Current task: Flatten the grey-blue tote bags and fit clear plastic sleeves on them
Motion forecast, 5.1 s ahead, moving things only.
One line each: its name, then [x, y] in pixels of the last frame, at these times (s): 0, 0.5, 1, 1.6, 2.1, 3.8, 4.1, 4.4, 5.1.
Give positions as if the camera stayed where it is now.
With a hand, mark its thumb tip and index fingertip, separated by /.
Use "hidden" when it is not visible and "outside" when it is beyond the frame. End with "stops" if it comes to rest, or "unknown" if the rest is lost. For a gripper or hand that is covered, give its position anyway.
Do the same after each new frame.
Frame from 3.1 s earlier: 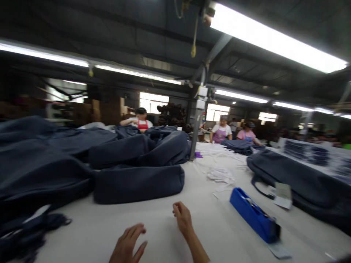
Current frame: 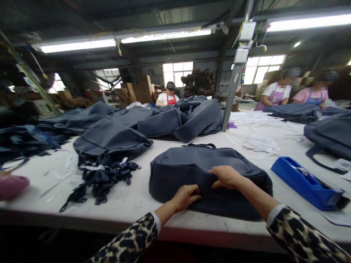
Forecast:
grey-blue tote bag: [208, 181] [211, 182] [202, 181] [204, 181] [199, 180] [200, 182] [197, 188] [192, 182] [188, 178]
left hand: [199, 197]/[197, 197] [182, 194]/[185, 187] [168, 188]/[168, 191] [161, 200]/[169, 193] [199, 193]/[203, 181] [194, 199]/[199, 187] [197, 200]/[204, 189] [232, 214]/[241, 192] [228, 202]/[239, 201]
right hand: [214, 186]/[211, 178] [226, 201]/[207, 194] unknown

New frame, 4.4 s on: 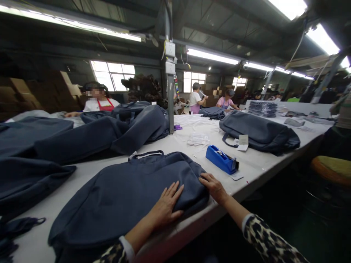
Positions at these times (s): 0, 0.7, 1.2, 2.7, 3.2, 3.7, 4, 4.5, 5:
grey-blue tote bag: [132, 201] [126, 200] [131, 201] [142, 178] [151, 172] [146, 178] [129, 201] [145, 187] [126, 190]
left hand: [179, 212]/[184, 187] [174, 202]/[184, 195] [178, 214]/[191, 197] unknown
right hand: [207, 182]/[198, 179] [191, 196]/[190, 187] [200, 189]/[200, 191] [197, 164]/[200, 172] [198, 179]/[196, 172] [196, 173]/[195, 168] [200, 165]/[203, 160] unknown

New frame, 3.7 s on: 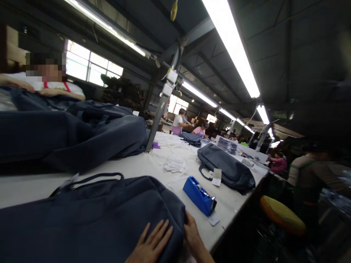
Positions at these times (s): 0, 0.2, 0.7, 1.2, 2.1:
grey-blue tote bag: [99, 225] outside [92, 247] outside outside
left hand: [166, 255]/[174, 230] outside/[173, 231] outside/[124, 262] outside unknown
right hand: [179, 219]/[176, 209] [184, 207]/[187, 197] unknown

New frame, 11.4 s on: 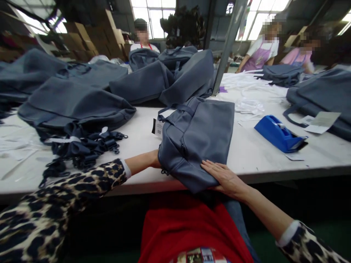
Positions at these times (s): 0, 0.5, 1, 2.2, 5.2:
grey-blue tote bag: [199, 140] [199, 141] [198, 142] [200, 127] [209, 142]
right hand: [208, 187]/[200, 165] [204, 184]/[197, 165] [216, 188]/[211, 171] [221, 145]/[214, 139] [265, 137]/[265, 136]

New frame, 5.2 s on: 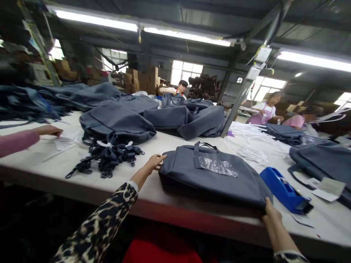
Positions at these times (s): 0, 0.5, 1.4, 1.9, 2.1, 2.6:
grey-blue tote bag: [214, 175] [214, 176] [205, 168] stops
left hand: [168, 153]/[163, 155] [191, 196]/[200, 179] [160, 173]/[158, 162] [169, 185]/[169, 184] [169, 201]/[172, 200] [171, 168]/[173, 167]
right hand: [263, 184]/[264, 184] [260, 194]/[261, 204] [203, 186]/[199, 175] [195, 175]/[193, 167] [192, 181]/[189, 171] [193, 181]/[190, 172]

